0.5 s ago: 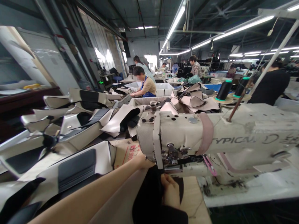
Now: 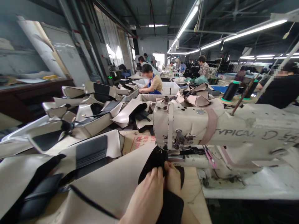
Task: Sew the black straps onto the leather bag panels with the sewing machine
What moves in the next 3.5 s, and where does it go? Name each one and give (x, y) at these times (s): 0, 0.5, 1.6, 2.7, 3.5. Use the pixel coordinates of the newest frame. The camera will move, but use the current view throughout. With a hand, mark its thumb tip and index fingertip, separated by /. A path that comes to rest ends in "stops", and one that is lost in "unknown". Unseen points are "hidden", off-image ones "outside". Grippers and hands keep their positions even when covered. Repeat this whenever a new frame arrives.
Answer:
beige and black leather bag panel with strap: (128, 190) (129, 183) (130, 181) (131, 179) (134, 181)
left hand: (161, 171)/(161, 168) (166, 155)/(158, 153) (161, 152)/(159, 152) stops

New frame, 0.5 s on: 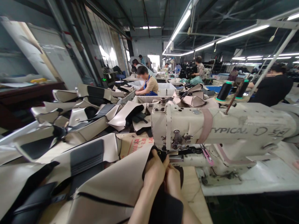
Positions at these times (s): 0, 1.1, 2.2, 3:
beige and black leather bag panel with strap: (128, 187) (130, 185) (131, 182) (134, 184)
left hand: (165, 156)/(157, 155) (160, 153)/(158, 154) stops

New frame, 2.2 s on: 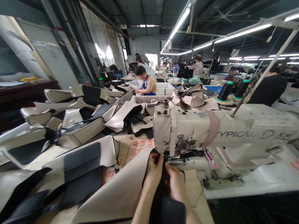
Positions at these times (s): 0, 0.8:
right hand: (166, 163)/(163, 168) (255, 179)/(258, 164)

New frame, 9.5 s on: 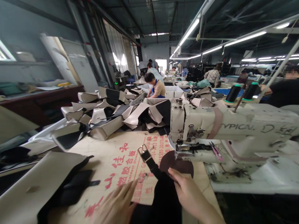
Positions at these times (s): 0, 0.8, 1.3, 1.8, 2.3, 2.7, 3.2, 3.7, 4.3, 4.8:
beige and black leather bag panel with strap: (164, 200) (175, 184) (179, 183) (178, 184) (179, 181) (179, 182) (175, 187) (178, 191) (181, 191) (182, 190)
left hand: (146, 199)/(146, 181) (166, 177)/(169, 180) (167, 174)/(176, 162) (169, 174)/(184, 173) (175, 176)/(183, 172) (180, 167)/(175, 177) (182, 168)/(178, 173) (181, 169)/(183, 168) (178, 174)/(184, 174) (179, 173)/(185, 176)
right hand: (177, 183)/(167, 170) (182, 167)/(176, 164) (185, 168)/(179, 162) (189, 176)/(179, 174) (190, 177)/(181, 175) (185, 175)/(184, 178) (188, 174)/(187, 172) (190, 173)/(186, 173) (190, 171)/(186, 170) (190, 172)/(186, 171)

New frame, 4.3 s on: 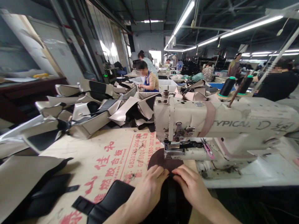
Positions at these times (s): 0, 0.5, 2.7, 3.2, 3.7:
beige and black leather bag panel with strap: (166, 202) (167, 200) (143, 159) (131, 163) (129, 166)
right hand: (177, 177)/(173, 175) (178, 177)/(173, 176) (165, 151)/(160, 158) (165, 152)/(162, 159) (165, 155)/(163, 160)

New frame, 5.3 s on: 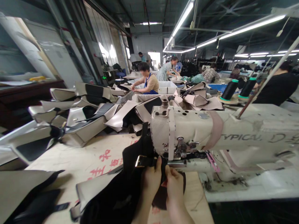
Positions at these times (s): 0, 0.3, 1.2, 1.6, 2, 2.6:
beige and black leather bag panel with strap: (122, 187) (122, 188) (122, 181) (123, 181) (122, 183) (122, 178)
right hand: (166, 164)/(162, 171) (166, 165)/(163, 173) (171, 163)/(170, 175) (261, 182)/(265, 168) (258, 188)/(262, 174) (262, 179)/(268, 164)

